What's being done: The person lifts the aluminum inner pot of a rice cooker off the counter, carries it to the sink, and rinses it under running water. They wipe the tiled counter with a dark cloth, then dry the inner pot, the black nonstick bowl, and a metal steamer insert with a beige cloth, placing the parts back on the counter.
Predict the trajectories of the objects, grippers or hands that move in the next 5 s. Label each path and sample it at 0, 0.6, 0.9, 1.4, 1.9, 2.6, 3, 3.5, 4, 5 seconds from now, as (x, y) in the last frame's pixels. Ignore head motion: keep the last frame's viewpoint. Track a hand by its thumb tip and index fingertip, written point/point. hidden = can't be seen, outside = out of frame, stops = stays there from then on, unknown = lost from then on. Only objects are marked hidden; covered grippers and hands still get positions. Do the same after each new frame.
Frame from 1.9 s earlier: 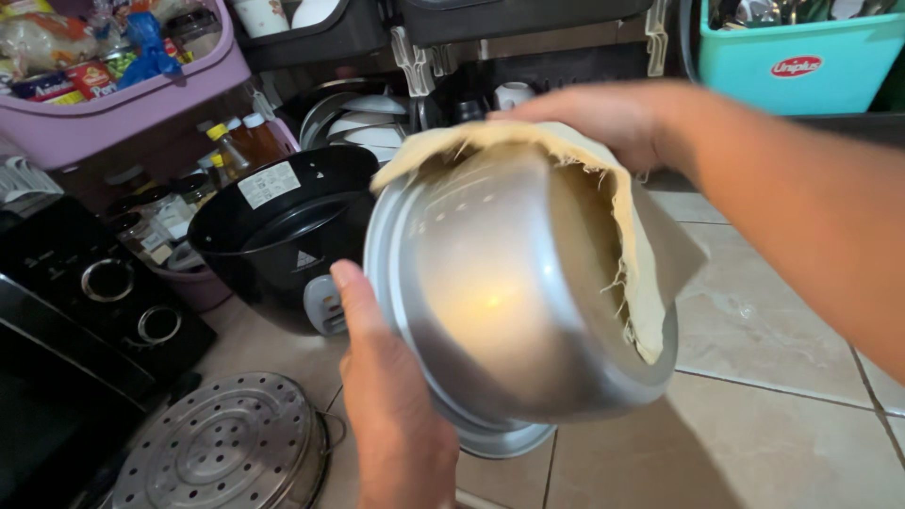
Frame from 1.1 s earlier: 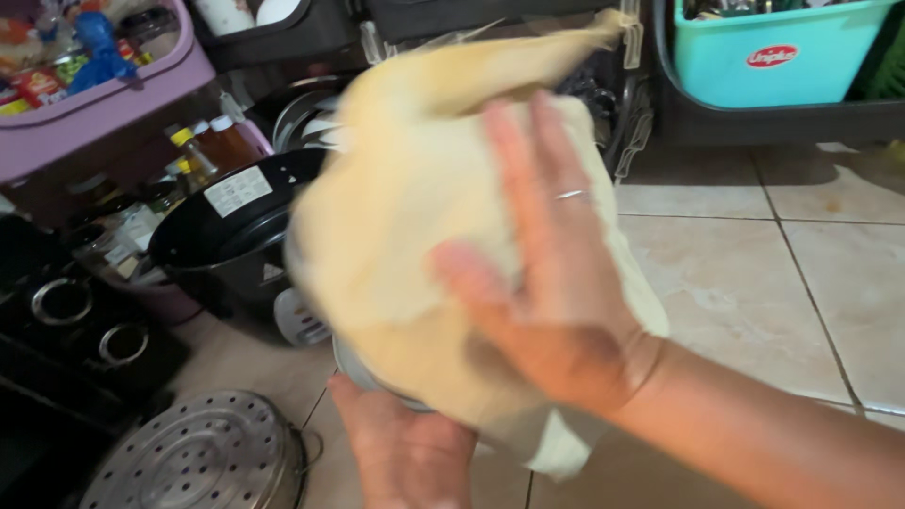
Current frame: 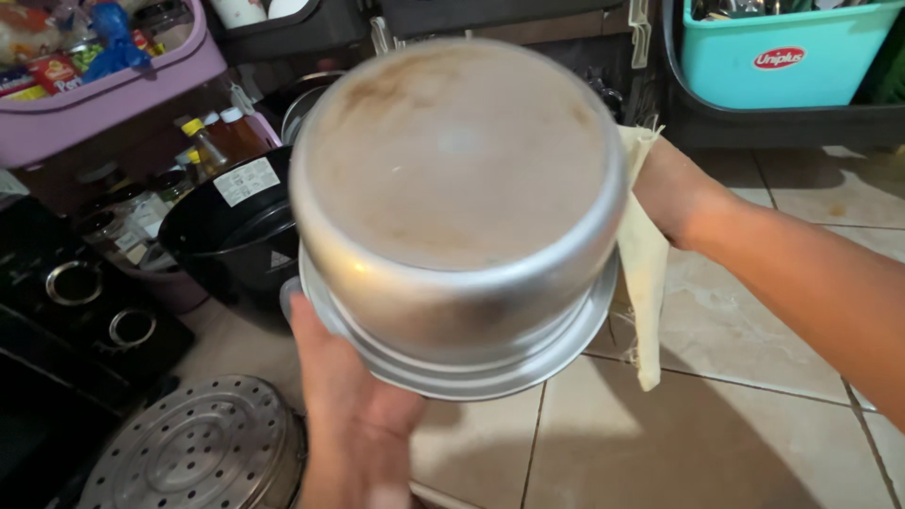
silver rice cooker inner pot with black interior: (458, 219) (481, 208) (480, 239) (505, 238) (543, 246) (479, 293) (495, 298) (477, 315) (467, 325) (543, 302)
beige cloth: (641, 247) (669, 107) (644, 124) (629, 80) (637, 87) (641, 136) (552, 204) (462, 214) (446, 223) (630, 133)
left hand: (302, 295)/(354, 255) (246, 143)/(357, 137) (259, 191)/(361, 184) (289, 269)/(366, 257) (319, 270)/(381, 276) (340, 230)/(387, 280) (348, 239)/(397, 298) (357, 234)/(399, 303) (350, 229)/(392, 302) (384, 275)/(397, 272)
right hand: (581, 180)/(562, 163) (598, 123)/(578, 114) (575, 154)/(562, 139) (588, 74)/(578, 67) (585, 38)/(567, 44) (625, 40)/(602, 21) (512, 154)/(504, 144) (462, 235)/(442, 212) (463, 234)/(443, 200) (667, 127)/(629, 131)

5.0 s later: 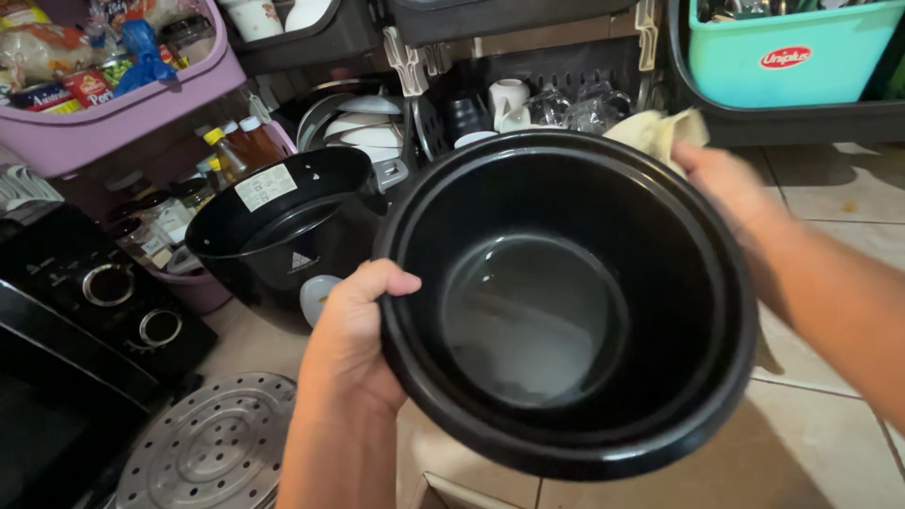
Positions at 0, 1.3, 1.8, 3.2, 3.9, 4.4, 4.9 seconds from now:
silver rice cooker inner pot with black interior: (566, 304) (430, 331) (423, 318) (434, 278) (444, 258) (395, 180) (450, 170)
beige cloth: (658, 136) (441, 177) (448, 167) (499, 152) (487, 105) (582, 344) (516, 271)
left hand: (409, 273)/(422, 270) (344, 291)/(328, 253) (338, 290)/(325, 250) (375, 246)/(350, 184) (369, 224)/(356, 187) (335, 194)/(294, 171) (377, 202)/(341, 185)
right hand: (696, 130)/(657, 134) (462, 188)/(428, 152) (461, 174)/(435, 147) (513, 158)/(496, 132) (510, 119)/(486, 88) (580, 211)/(563, 236) (466, 259)/(461, 230)

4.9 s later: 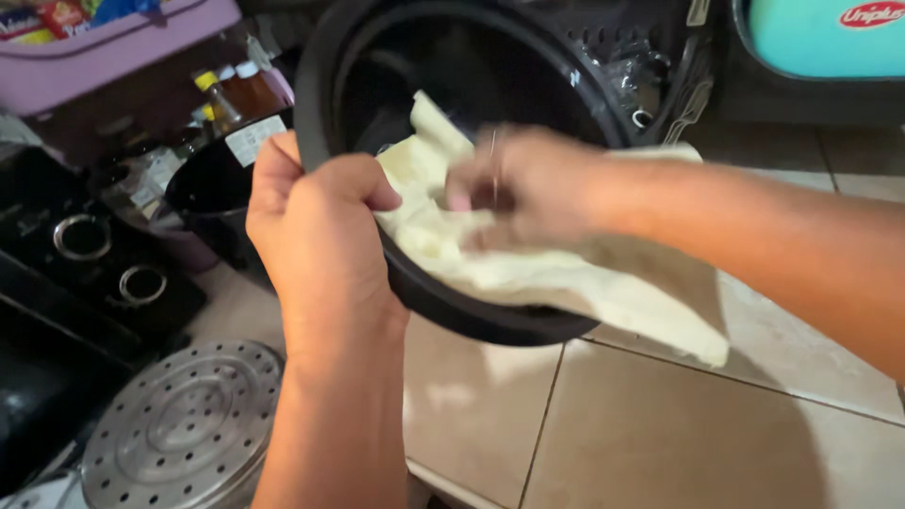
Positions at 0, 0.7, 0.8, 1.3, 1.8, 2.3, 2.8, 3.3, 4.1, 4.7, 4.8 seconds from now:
silver rice cooker inner pot with black interior: (464, 148) (509, 188) (521, 192) (506, 221) (497, 177) (530, 255) (513, 252) (551, 247) (548, 242) (560, 232) (563, 245)
beige cloth: (530, 262) (552, 241) (530, 264) (509, 229) (456, 254) (502, 313) (482, 319) (490, 318) (504, 283) (519, 289) (509, 303)
left hand: (377, 185)/(334, 166) (425, 195)/(394, 170) (426, 194)/(395, 169) (407, 209)/(374, 184) (406, 119)/(377, 160) (470, 169)/(456, 181) (454, 170)/(435, 176) (480, 187)/(470, 182) (479, 159)/(465, 149) (484, 178)/(493, 110) (478, 180)/(499, 110)
right hand: (476, 247)/(470, 214) (526, 260)/(543, 270) (486, 291)/(488, 303) (471, 208)/(485, 211) (426, 244)/(389, 274) (474, 307)/(470, 294) (480, 334)/(448, 334) (455, 303)/(441, 321) (463, 359)/(445, 322) (484, 294)/(452, 283) (506, 304)/(462, 307)

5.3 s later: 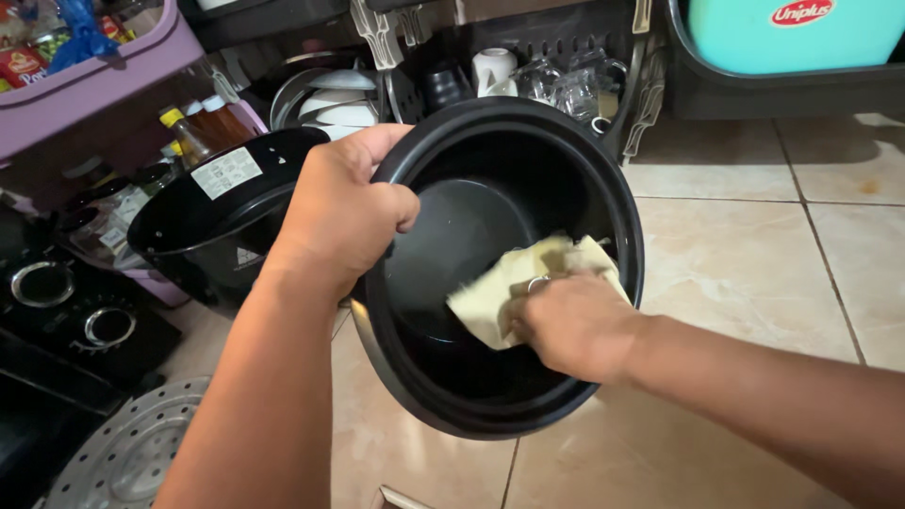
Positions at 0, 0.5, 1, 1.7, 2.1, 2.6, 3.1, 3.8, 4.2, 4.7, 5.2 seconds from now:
silver rice cooker inner pot with black interior: (498, 269) (485, 266) (474, 271) (474, 280) (504, 278) (500, 284) (497, 311) (480, 284) (499, 287) (491, 278) (454, 245)
beige cloth: (526, 283) (464, 288) (470, 332) (490, 337) (485, 283) (473, 335) (493, 188) (571, 385) (446, 207) (472, 351) (508, 248)
left hand: (409, 214)/(434, 152) (384, 227)/(398, 164) (375, 232)/(384, 163) (397, 219)/(410, 157) (431, 199)/(429, 151) (432, 197)/(435, 159) (442, 179)/(429, 150) (398, 218)/(411, 159) (424, 189)/(417, 166) (417, 210)/(415, 164) (365, 223)/(358, 200)
right hand: (519, 332)/(515, 332) (520, 218)/(511, 204) (478, 346)/(455, 325) (494, 336)/(497, 319) (415, 304)/(402, 311) (468, 355)/(479, 361) (448, 180)/(448, 123) (577, 347)/(585, 318) (415, 269)/(401, 252) (493, 352)/(492, 330) (532, 277)/(523, 324)

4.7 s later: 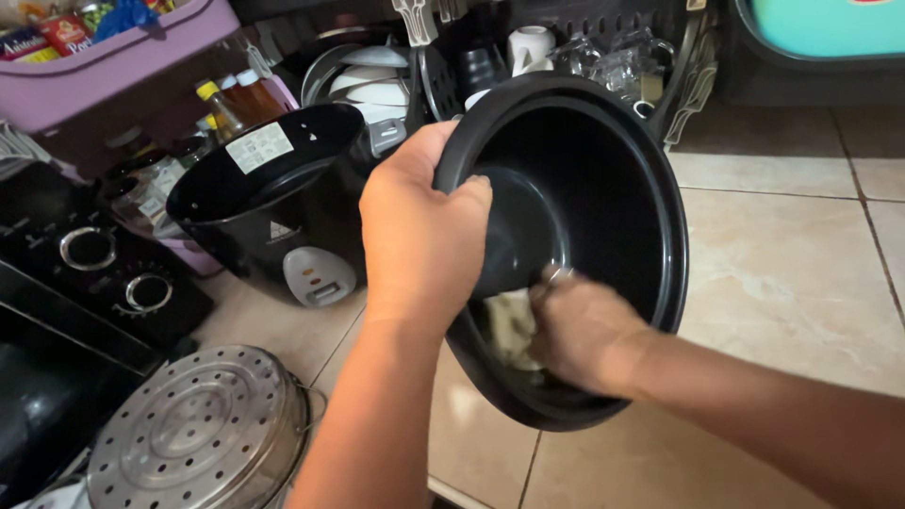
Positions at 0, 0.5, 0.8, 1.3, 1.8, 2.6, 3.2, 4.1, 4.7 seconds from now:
silver rice cooker inner pot with black interior: (560, 247) (517, 214) (542, 199) (590, 181) (583, 190) (547, 201) stops
beige cloth: (515, 328) (566, 223) (709, 227) (802, 206) (699, 289) (479, 327) (317, 355) (284, 346) (323, 317)
perforated metal steamer insert: (198, 431) (198, 431) (198, 431) (198, 431) (198, 431) (198, 431) (198, 431) (125, 486) outside
left hand: (477, 178)/(478, 130) (418, 192)/(412, 168) (446, 204)/(434, 187) (484, 189)/(470, 183) (489, 193)/(474, 187) (193, 348)/(173, 337) (102, 495)/(92, 505) (118, 444)/(145, 431) (92, 441)/(156, 413)
right hand: (538, 330)/(536, 309) (590, 254)/(577, 302) (731, 224)/(684, 232) (830, 183)/(775, 183) (721, 248)/(684, 261) outside (283, 319)/(298, 331) (295, 343)/(296, 350) (333, 245)/(318, 244)

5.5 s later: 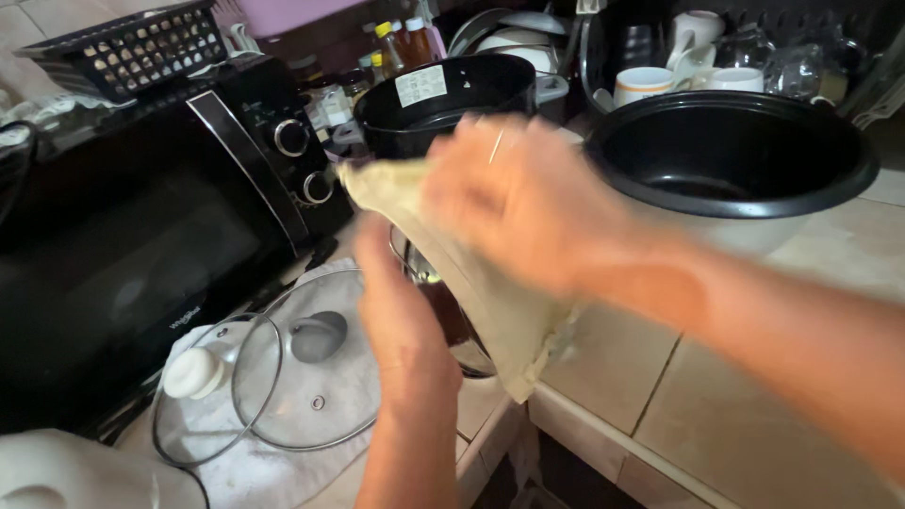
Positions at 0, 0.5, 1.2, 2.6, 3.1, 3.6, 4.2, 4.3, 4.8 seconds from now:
beige cloth: (481, 276) (551, 262) (624, 307) (506, 233) (524, 238) (595, 313) (696, 212) (666, 249) (640, 280)
perforated metal steamer insert: (445, 304) (497, 262) (505, 250) (474, 269) (517, 304) (473, 212) (523, 281) (548, 331) (503, 263)
left hand: (376, 223)/(431, 227) (422, 200)/(479, 279) (363, 193)/(427, 265) (409, 208)/(460, 259) (440, 230)/(483, 260) (355, 216)/(401, 197) (414, 192)/(459, 230) (462, 205)/(486, 244) (378, 210)/(425, 214)
right hand: (440, 198)/(445, 181) (504, 164)/(490, 190) (551, 173)/(526, 191) (482, 180)/(477, 181) (533, 195)/(522, 186) (564, 199)/(537, 223) (547, 143)/(539, 191) (521, 186)/(524, 225) (564, 132)/(538, 166)

